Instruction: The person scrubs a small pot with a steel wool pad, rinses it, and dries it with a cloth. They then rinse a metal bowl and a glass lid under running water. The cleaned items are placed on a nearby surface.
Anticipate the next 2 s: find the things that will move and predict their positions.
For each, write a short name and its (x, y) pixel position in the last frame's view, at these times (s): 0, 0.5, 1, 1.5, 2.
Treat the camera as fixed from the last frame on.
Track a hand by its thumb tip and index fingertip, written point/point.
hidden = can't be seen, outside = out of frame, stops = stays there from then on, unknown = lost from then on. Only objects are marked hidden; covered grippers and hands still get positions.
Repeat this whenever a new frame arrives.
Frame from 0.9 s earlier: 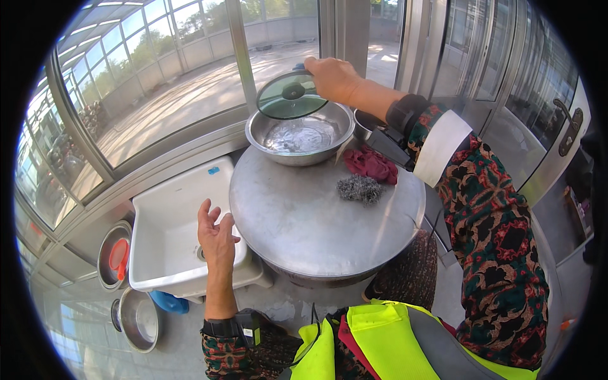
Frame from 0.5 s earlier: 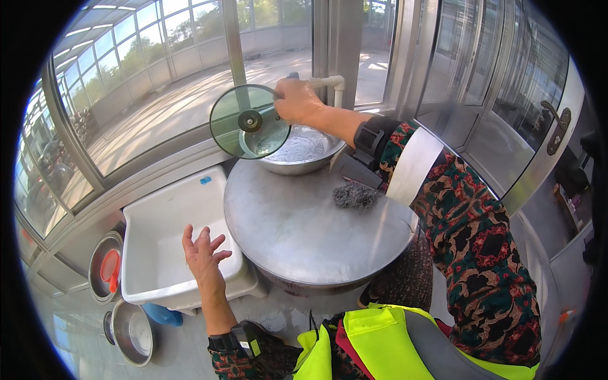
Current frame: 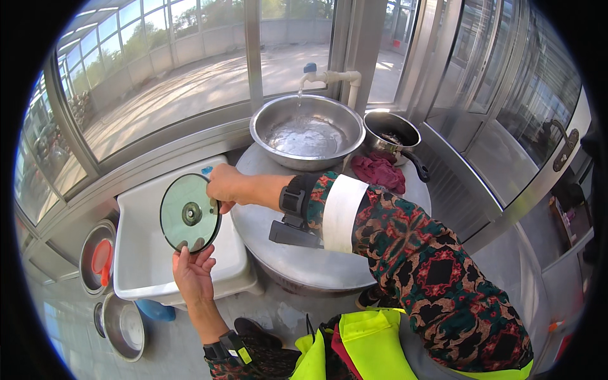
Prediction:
round glass lid: (191, 213) (168, 230) (182, 228) (178, 233) (182, 233)
steel wool pad: (364, 198) (364, 198) (361, 196) (327, 192) (294, 211)
left hand: (184, 247)/(187, 240) (170, 260)/(171, 253) (181, 252)/(181, 246) (179, 256)/(177, 251) (183, 257)/(180, 250)
right hand: (207, 193)/(211, 196) (305, 156)/(296, 143) (372, 200)/(370, 183) (338, 192)/(336, 187) (311, 207)/(304, 190)

